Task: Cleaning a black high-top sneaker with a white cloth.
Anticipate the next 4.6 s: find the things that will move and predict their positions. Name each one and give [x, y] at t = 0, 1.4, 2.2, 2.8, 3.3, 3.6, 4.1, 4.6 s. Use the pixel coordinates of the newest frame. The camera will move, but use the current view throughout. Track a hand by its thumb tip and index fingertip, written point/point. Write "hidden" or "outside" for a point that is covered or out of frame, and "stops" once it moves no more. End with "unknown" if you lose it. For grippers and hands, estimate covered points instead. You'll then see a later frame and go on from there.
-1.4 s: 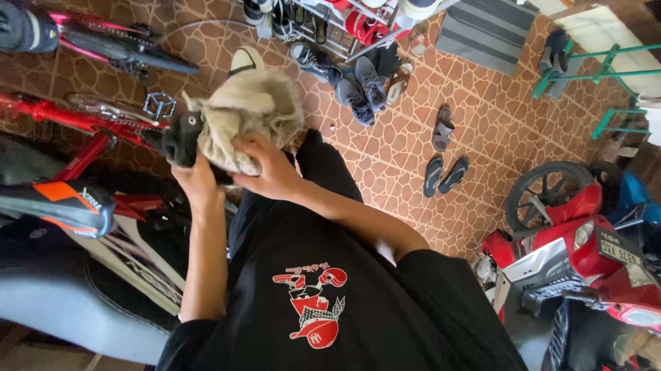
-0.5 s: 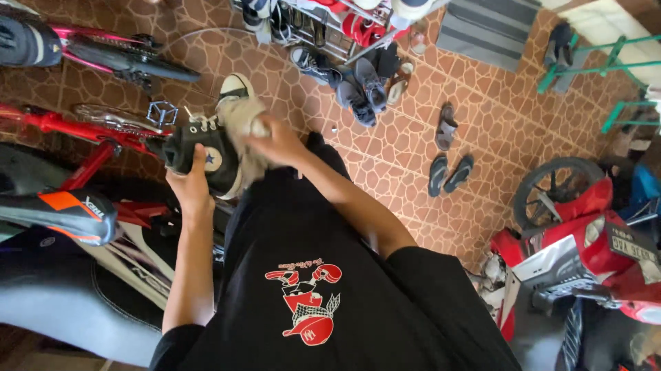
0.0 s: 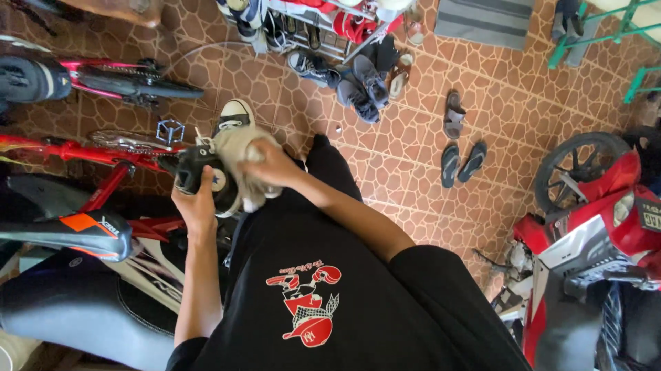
black high-top sneaker: [215, 160] [228, 142] [244, 171] [230, 170] [205, 148] [204, 151] [198, 160] [197, 154]
off-white cloth: [248, 163] [274, 126] [291, 101] [307, 118] [240, 154] [252, 153] [226, 136] [242, 127]
left hand: [210, 167]/[200, 160] [227, 164]/[224, 164] [228, 205]/[239, 184] [199, 202]/[187, 187] [188, 180]/[178, 176] [189, 178]/[183, 173] [185, 183]/[180, 178] [183, 174]/[175, 166]
right hand: [236, 168]/[242, 148] [256, 167]/[262, 138] [286, 125]/[284, 109] [310, 126]/[337, 112] [246, 194]/[243, 159] [244, 211]/[241, 173] [228, 156]/[221, 119] [242, 134]/[254, 105]

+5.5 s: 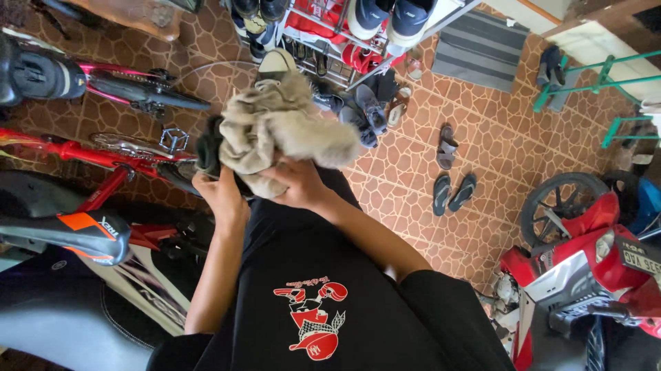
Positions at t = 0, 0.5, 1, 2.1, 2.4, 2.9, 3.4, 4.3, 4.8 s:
black high-top sneaker: [243, 129] [253, 135] [248, 168] [305, 199] [299, 176] [251, 156] [236, 142] [311, 118] [294, 132]
off-white cloth: [279, 132] [259, 182] [277, 190] [337, 192] [312, 216] [271, 219] [289, 126] [352, 96] [338, 105]
left hand: [229, 153]/[227, 149] [234, 161]/[235, 156] [233, 189]/[235, 186] [294, 205]/[292, 199] [284, 199]/[286, 200] [233, 176]/[239, 178] [199, 160]/[204, 146] [287, 120]/[287, 109] [269, 138]/[297, 134]
right hand: [263, 183]/[261, 164] [261, 215]/[271, 183] [275, 226]/[269, 199] [328, 207]/[328, 185] [319, 227]/[310, 204] [276, 231]/[264, 206] [296, 120]/[278, 120] [339, 114]/[327, 102] [344, 130]/[337, 102]

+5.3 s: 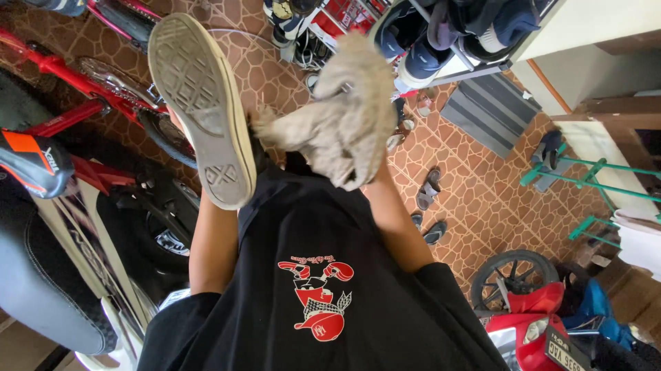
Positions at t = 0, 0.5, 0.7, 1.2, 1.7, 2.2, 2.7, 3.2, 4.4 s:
black high-top sneaker: [205, 111] [205, 112] [253, 107] [231, 99] [220, 104] [240, 121] [242, 103] [248, 165] [209, 147]
off-white cloth: [341, 115] [364, 76] [199, 155] [227, 140] [270, 128] [286, 109] [291, 113] [262, 100] [273, 111]
left hand: [196, 120]/[227, 115] [203, 104]/[233, 110] [184, 84]/[239, 76] [197, 100]/[238, 87] [202, 101]/[240, 88] [199, 103]/[238, 88] [247, 105]/[260, 127] [255, 118]/[252, 111] [270, 167]/[254, 152]
right hand: [338, 113]/[346, 86] [293, 148]/[293, 102] [265, 161]/[235, 111] [254, 189]/[246, 168] [267, 136]/[264, 118] [285, 113]/[283, 97] [285, 160]/[283, 147] [268, 168]/[262, 152] [272, 144]/[255, 129]

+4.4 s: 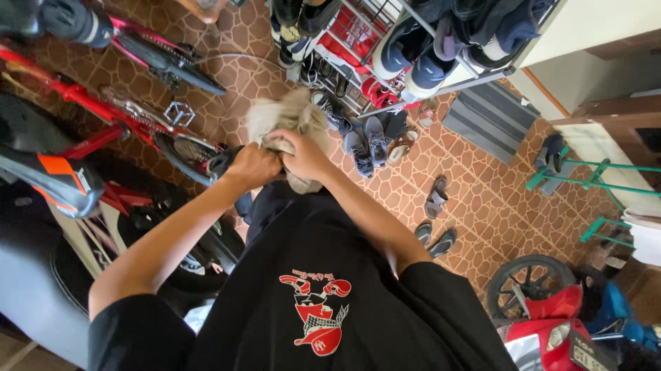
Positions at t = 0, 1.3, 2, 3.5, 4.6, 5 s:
black high-top sneaker: [227, 163] [182, 174] [194, 165] [229, 178] [186, 108] [235, 130]
off-white cloth: [289, 126] [166, 124] [180, 135] [192, 104] [246, 185] [270, 185]
left hand: [285, 180]/[270, 166] [181, 138]/[172, 128] [205, 141]/[206, 136] [225, 156]/[224, 149] [196, 118]/[186, 107] [193, 120]/[226, 122]
right hand: [288, 158]/[272, 144] [191, 178]/[176, 147] [209, 147]/[200, 118] [199, 114]/[209, 83] [260, 186]/[262, 163] [265, 162]/[260, 149]

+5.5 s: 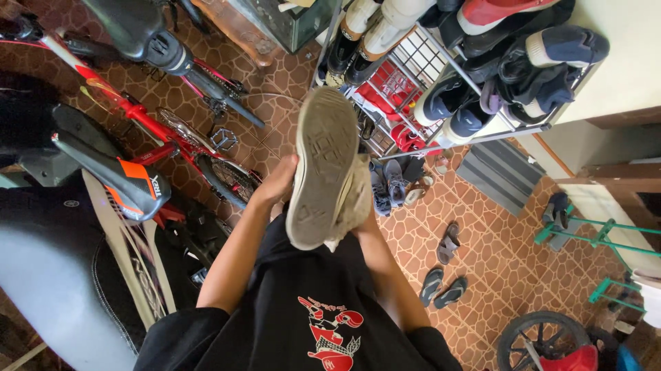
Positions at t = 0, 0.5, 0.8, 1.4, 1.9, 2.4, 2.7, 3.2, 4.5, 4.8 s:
black high-top sneaker: [322, 167] [287, 167] [291, 167] [272, 146] [253, 129] [317, 149] [326, 163] [306, 155] [293, 142] [307, 161]
off-white cloth: [353, 198] [350, 200] [327, 169] [316, 178] [284, 184] [351, 166] [365, 190] [350, 171] [330, 173] [324, 200]
left hand: [292, 156]/[308, 158] [278, 157]/[304, 155] [266, 139]/[303, 141] [249, 137]/[276, 126] [261, 132]/[287, 121] [247, 146]/[274, 132] [254, 125]/[289, 109] [285, 126]/[328, 129] [265, 115]/[308, 119] [288, 126]/[311, 136]
right hand: [340, 182]/[342, 160] [350, 192]/[337, 177] [312, 170]/[319, 154] [296, 192]/[313, 167] [296, 194]/[302, 175] [349, 191]/[357, 170] [346, 204]/[358, 186] [345, 197]/[356, 182] [311, 191]/[325, 180] [320, 191]/[323, 186]

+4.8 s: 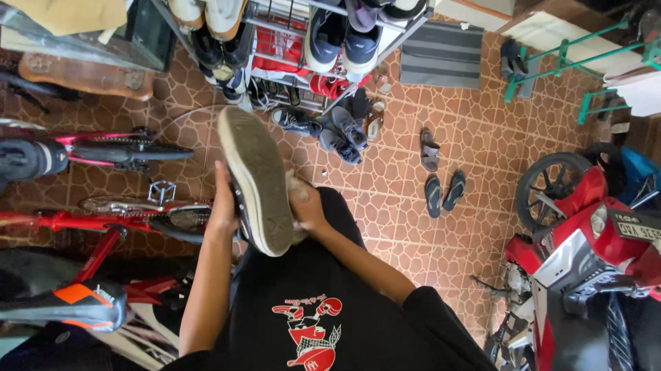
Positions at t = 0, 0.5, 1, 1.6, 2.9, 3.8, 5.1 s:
black high-top sneaker: [255, 180] [243, 181] [230, 179] [260, 162] [322, 121] [331, 132] [339, 143]
off-white cloth: [295, 201] [294, 217] [287, 191] [312, 173] [356, 173] [410, 118] [403, 91]
left hand: [214, 163]/[245, 154] [204, 170]/[254, 156] [188, 183]/[225, 155] [221, 161]/[236, 138] [295, 138]/[303, 135] [332, 144]/[356, 120] [338, 148]/[356, 131]
right hand: [286, 196]/[288, 188] [287, 196]/[277, 196] [279, 197]/[278, 187] [314, 177]/[313, 162] [370, 119]/[346, 126] [410, 107]/[410, 93] [388, 118]/[400, 101]

